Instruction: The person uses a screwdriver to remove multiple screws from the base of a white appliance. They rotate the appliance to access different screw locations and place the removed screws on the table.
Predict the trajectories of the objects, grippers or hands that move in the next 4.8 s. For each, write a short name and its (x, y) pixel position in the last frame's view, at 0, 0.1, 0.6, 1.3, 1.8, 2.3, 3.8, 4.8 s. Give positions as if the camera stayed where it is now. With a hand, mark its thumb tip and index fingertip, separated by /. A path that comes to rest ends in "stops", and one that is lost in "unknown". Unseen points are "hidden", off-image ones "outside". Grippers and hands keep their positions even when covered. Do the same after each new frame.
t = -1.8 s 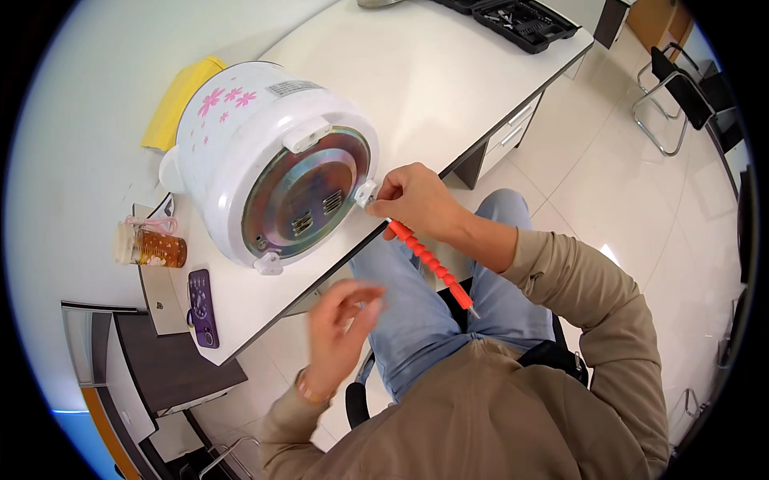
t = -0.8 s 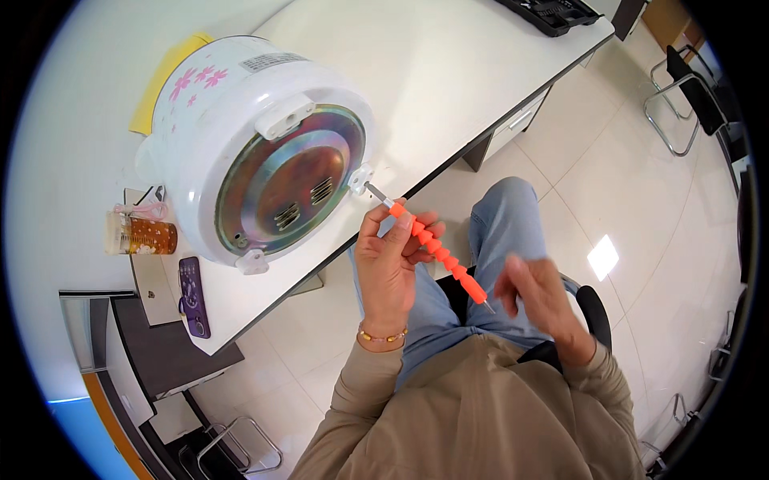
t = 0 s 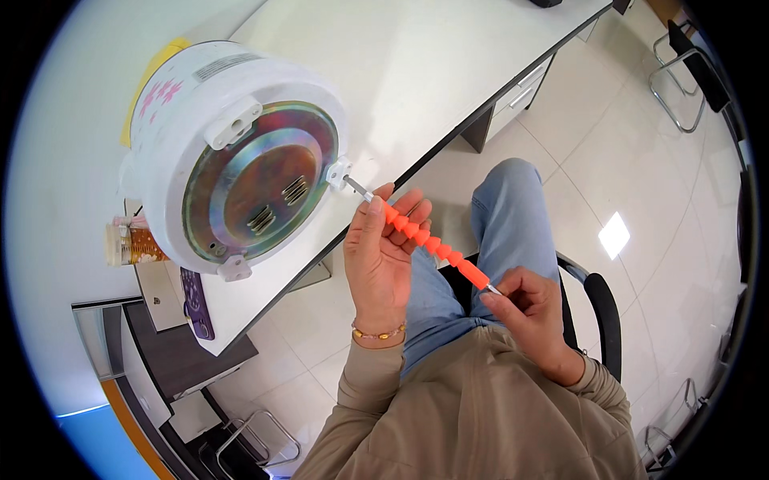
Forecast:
left hand: (366, 205)/(388, 186) (369, 203)/(387, 185) (361, 198)/(382, 175) (355, 196)/(373, 173) (348, 194)/(370, 171) (352, 197)/(367, 167) (347, 202)/(361, 172) (313, 196)/(332, 168)
right hand: (485, 295)/(496, 306) (487, 293)/(497, 305) (496, 290)/(499, 299) (488, 287)/(499, 298) (484, 287)/(488, 297) (470, 296)/(474, 305) (480, 294)/(481, 311) (468, 285)/(472, 305)

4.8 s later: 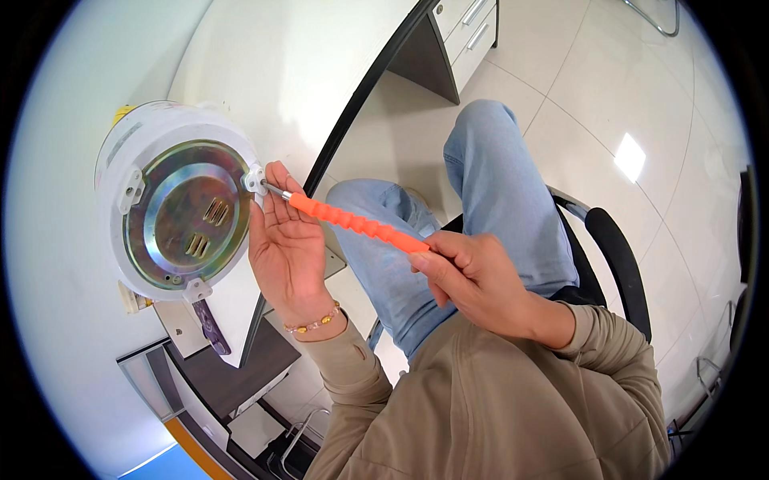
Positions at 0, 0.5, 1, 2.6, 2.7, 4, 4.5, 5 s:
orange flexible-shaft screwdriver: (351, 222) (343, 224) (335, 232) (349, 214) (350, 213) (360, 203) (352, 210) (353, 221)
left hand: (251, 207)/(265, 174) (251, 202)/(266, 174) (257, 198)/(265, 179) (266, 194)/(278, 176) (266, 193)/(278, 176) (279, 191)/(285, 170) (275, 191)/(276, 175) (273, 196)/(276, 183)
right hand: (416, 258)/(433, 278) (402, 263)/(422, 281) (397, 282)/(431, 284) (415, 245)/(453, 258) (415, 246)/(454, 258) (444, 211)/(461, 263) (441, 214)/(464, 269) (444, 247)/(457, 295)

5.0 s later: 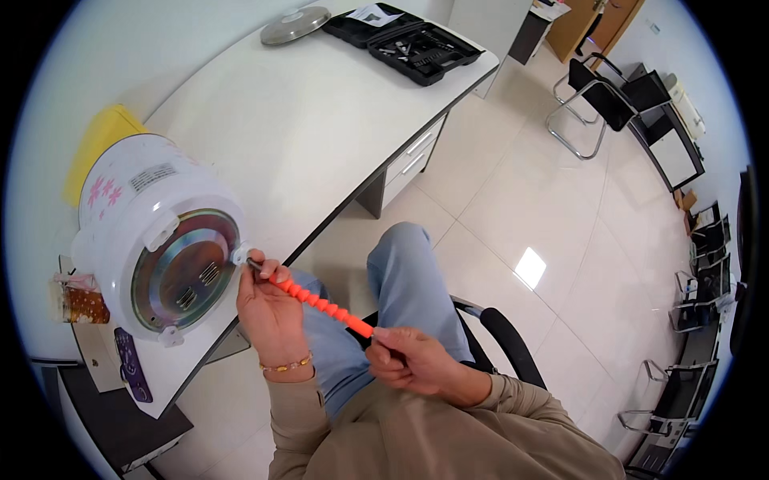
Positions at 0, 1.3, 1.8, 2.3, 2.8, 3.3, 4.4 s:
orange flexible-shaft screwdriver: (314, 301) (315, 297) (325, 287) stops
left hand: (242, 265)/(249, 255) (243, 263)/(251, 254) (251, 258)/(260, 250) stops
right hand: (381, 327)/(390, 360) (375, 332)/(390, 339) (389, 320)/(401, 337) (393, 318)/(398, 352) (399, 311)/(401, 341) (392, 318)/(402, 325) (388, 310)/(389, 338)

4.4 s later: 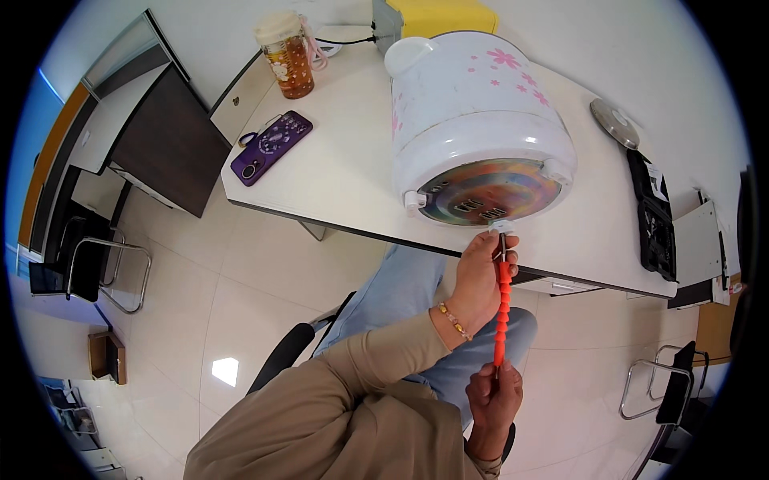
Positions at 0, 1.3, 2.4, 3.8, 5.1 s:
white rice cooker with pink flowers: (479, 131) (479, 131) (504, 126) (543, 122) (544, 121)
orange flexible-shaft screwdriver: (505, 306) (485, 305) (475, 292) (525, 272) (572, 270)
left hand: (494, 233)/(501, 236) (455, 251)/(460, 252) (416, 150)/(411, 140) (524, 163)/(556, 155) (542, 154)/(572, 156)
right hand: (511, 360)/(488, 375) (489, 326)/(473, 323) (475, 312)/(457, 312) (529, 302)/(497, 304) (588, 246)/(542, 243)

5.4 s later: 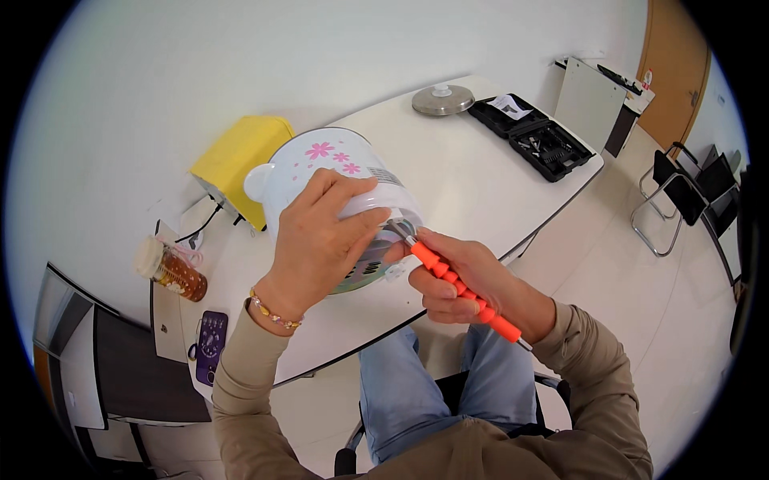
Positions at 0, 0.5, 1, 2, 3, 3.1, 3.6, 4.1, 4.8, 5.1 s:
white rice cooker with pink flowers: (340, 209) (325, 214) (321, 213) (303, 227) stops
orange flexible-shaft screwdriver: (459, 286) (480, 257) (485, 259) (491, 240) (480, 257) (476, 262) (473, 261) (481, 257) (475, 253) (480, 244)
left hand: (368, 230)/(385, 212) (371, 225)/(384, 207) (382, 223)/(390, 210) (391, 219)/(385, 222) (393, 219)/(391, 222) (393, 219)/(390, 221) (397, 220)/(392, 221) (398, 221)/(393, 224) (391, 220)/(388, 220) (391, 217)/(388, 217)
right hand: (426, 231)/(394, 263) (412, 232)/(429, 243) (412, 232)/(436, 236) (594, 270)/(571, 279) (572, 292)/(564, 313) (557, 307)/(556, 324) (554, 306)/(548, 320) (568, 296)/(555, 317) (564, 287)/(557, 306) (574, 269)/(557, 300)

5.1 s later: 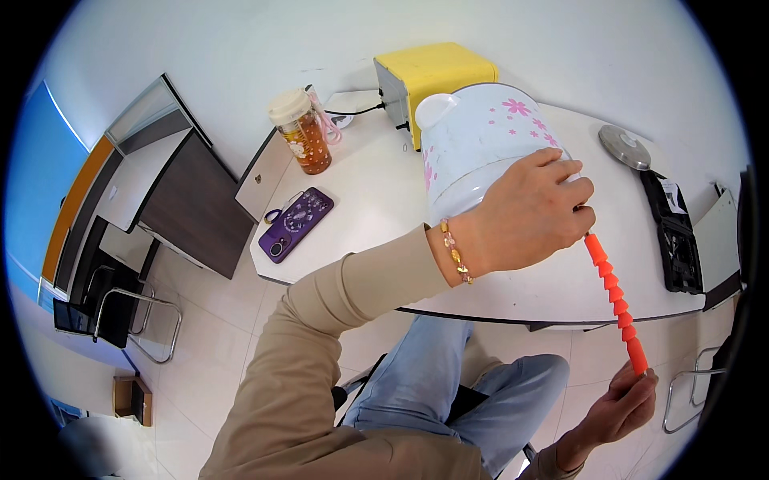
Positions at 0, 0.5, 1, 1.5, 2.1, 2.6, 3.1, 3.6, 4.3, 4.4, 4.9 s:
white rice cooker with pink flowers: (495, 168) (495, 169) (505, 176) (511, 173) (523, 175) (496, 170) (491, 170) (494, 174) (490, 174) stops
orange flexible-shaft screwdriver: (618, 298) (612, 299) (602, 301) (593, 306) (588, 300) (588, 288) (600, 279) (604, 274) (622, 253) (640, 235) (598, 261)
left hand: (568, 219)/(568, 218) (567, 216)/(569, 216) (562, 212)/(566, 210) (559, 214)/(562, 209) (549, 218)/(573, 191) (519, 124)/(511, 90) (525, 134)/(513, 100) (525, 123)/(509, 96) (530, 128)/(506, 94) (530, 124)/(503, 93) (524, 122)/(501, 92)
right hand: (654, 374)/(623, 391) (642, 382)/(633, 364) (618, 384)/(610, 393) (642, 364)/(610, 364) (575, 228)/(551, 249) (571, 221)/(554, 234) (571, 210)/(577, 243) (571, 196)/(573, 227) (577, 202)/(583, 227) (588, 215)/(590, 223) (571, 193)/(555, 221)

